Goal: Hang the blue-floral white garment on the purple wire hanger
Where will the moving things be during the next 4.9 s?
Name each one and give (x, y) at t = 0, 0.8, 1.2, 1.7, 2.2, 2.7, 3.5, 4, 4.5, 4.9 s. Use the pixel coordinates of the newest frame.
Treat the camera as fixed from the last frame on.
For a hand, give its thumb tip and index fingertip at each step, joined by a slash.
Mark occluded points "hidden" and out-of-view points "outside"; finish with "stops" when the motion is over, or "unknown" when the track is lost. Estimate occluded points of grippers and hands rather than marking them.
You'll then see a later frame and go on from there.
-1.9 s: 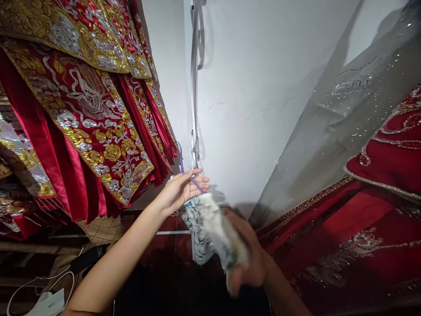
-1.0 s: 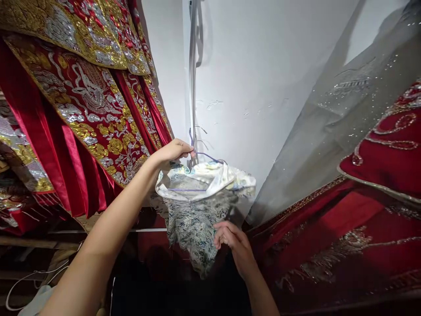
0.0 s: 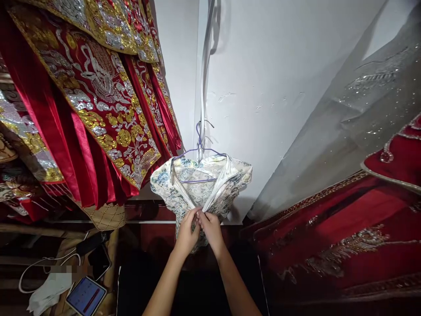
blue-floral white garment: (200, 195) (199, 197) (200, 197) (205, 191) (203, 202) (204, 198) (218, 211) (192, 211) (193, 234) (200, 236)
left hand: (200, 222)/(204, 213) (200, 218)/(200, 215) (203, 218)/(201, 211) (200, 186)/(186, 186) (206, 169)/(192, 167) (207, 187)/(195, 185) (180, 159)/(183, 158) (154, 173)/(155, 174) (202, 221)/(203, 226) (183, 196)/(194, 199)

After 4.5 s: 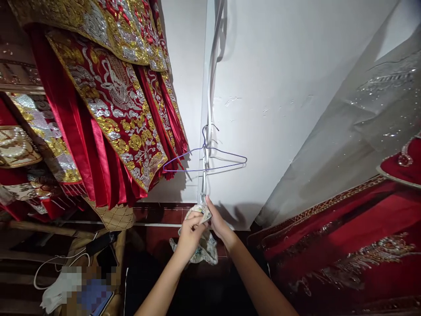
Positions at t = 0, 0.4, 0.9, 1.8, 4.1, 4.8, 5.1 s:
blue-floral white garment: (201, 237) (208, 238) (203, 224) (204, 220) (214, 206) (203, 244) (174, 260)
purple wire hanger: (206, 158) (206, 158) (206, 158) (206, 158) (206, 158) (191, 187) (205, 193)
left hand: (209, 224)/(211, 229) (191, 199)/(201, 202) (179, 213)/(170, 220) (175, 212)/(171, 217) (176, 165)/(176, 170) (198, 179)/(203, 188) (215, 194)/(225, 189)
right hand: (203, 200)/(201, 212) (202, 219)/(199, 218) (223, 183)/(215, 180) (231, 187)/(225, 181) (263, 173)/(244, 169) (211, 207)/(215, 176) (204, 205)/(207, 181)

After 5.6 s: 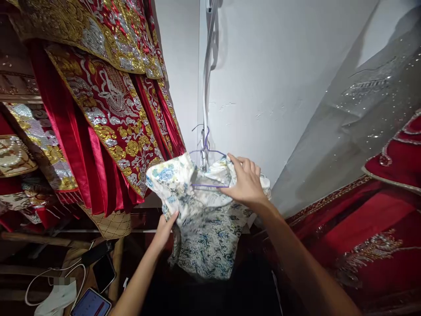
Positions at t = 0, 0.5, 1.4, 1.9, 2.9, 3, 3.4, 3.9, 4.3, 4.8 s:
blue-floral white garment: (205, 215) (195, 205) (211, 206) (215, 203) (209, 210) (210, 209) (213, 206) (215, 211) (213, 212) (229, 217)
left hand: (178, 212)/(178, 207) (184, 226)/(185, 218) (210, 240)/(213, 241) (214, 217)/(216, 219) (209, 181)/(211, 180) (212, 187)/(216, 185) (208, 176)/(211, 180) (213, 178)/(211, 180) (215, 184)/(212, 187) (204, 179)/(190, 165)
right hand: (221, 184)/(229, 154) (206, 227)/(204, 236) (211, 239)/(213, 248) (212, 239)/(217, 246) (216, 171)/(213, 173) (218, 169)/(216, 170) (215, 172)/(213, 172) (215, 176)/(213, 175) (219, 170)/(216, 171) (303, 202)/(299, 214)

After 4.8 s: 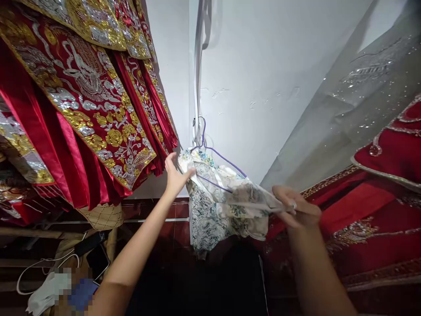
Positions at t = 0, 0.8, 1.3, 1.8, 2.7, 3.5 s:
blue-floral white garment: (217, 209) (183, 209) (174, 237) (201, 231) (182, 221) (198, 215)
left hand: (195, 171)/(181, 156) (155, 169)/(156, 174) (188, 213)/(192, 216) (189, 230)/(184, 237) (151, 211)/(155, 212) (173, 166)/(177, 164)
right hand: (290, 193)/(285, 204) (221, 214)/(224, 222) (187, 188)/(179, 203) (201, 200)/(205, 205) (204, 179)/(198, 178) (219, 196)/(212, 195)

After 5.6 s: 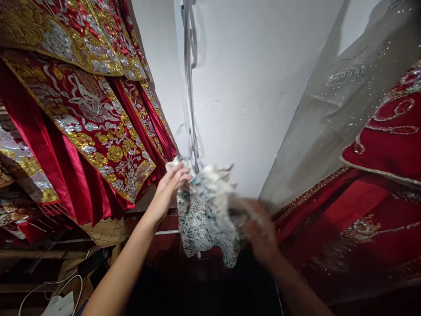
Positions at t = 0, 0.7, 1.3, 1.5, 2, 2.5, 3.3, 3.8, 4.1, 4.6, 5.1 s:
blue-floral white garment: (207, 213) (189, 226) (190, 201) (193, 198) (195, 199) (188, 201) (197, 198) (195, 203) (191, 200) (204, 201) (201, 243)
purple wire hanger: (184, 161) (172, 187) (174, 154) (177, 154) (186, 164) (183, 159) stops
left hand: (178, 173)/(184, 166) (157, 183)/(155, 176) (175, 187)/(171, 193) (178, 192)/(173, 202) (190, 203)/(191, 204) (186, 213)/(188, 215) (200, 227)/(201, 228) (189, 177)/(191, 168) (152, 161)/(155, 161) (178, 208)/(177, 212) (183, 210)/(186, 198)
right hand: (241, 226)/(233, 200) (224, 180)/(225, 188) (224, 152)/(221, 157) (223, 150)/(221, 155) (242, 167)/(237, 169) (194, 219)/(193, 228) (196, 186)/(197, 193) (194, 175)/(191, 182) (196, 193)/(197, 201) (203, 223)/(207, 234) (184, 226)/(181, 217)

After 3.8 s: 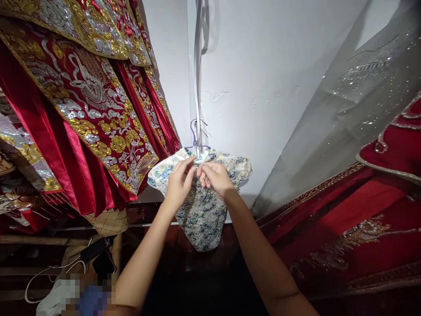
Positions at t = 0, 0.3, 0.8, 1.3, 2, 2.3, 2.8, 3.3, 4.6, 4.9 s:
blue-floral white garment: (201, 197) (196, 194) (208, 195) (206, 237) (193, 216) (194, 214) (212, 200) (207, 206) (205, 209) (198, 204)
purple wire hanger: (196, 147) (196, 147) (196, 147) (196, 147) (196, 147) (208, 160) (199, 150) (196, 150) (222, 153) (203, 160)
left hand: (195, 171)/(198, 162) (158, 154)/(160, 153) (181, 202)/(180, 205) (188, 204)/(191, 193) (162, 192)/(163, 195) (170, 170)/(176, 160) (165, 160)/(165, 154) (166, 162)/(170, 161) (157, 176)/(171, 177) (174, 203)/(173, 199)
right hand: (200, 170)/(198, 176) (200, 188)/(201, 195) (206, 217)/(210, 228) (189, 220)/(186, 211) (215, 179)/(211, 180) (216, 191)/(212, 179) (248, 163)/(248, 163) (249, 162)/(232, 163) (228, 171)/(242, 148) (210, 180)/(212, 153)

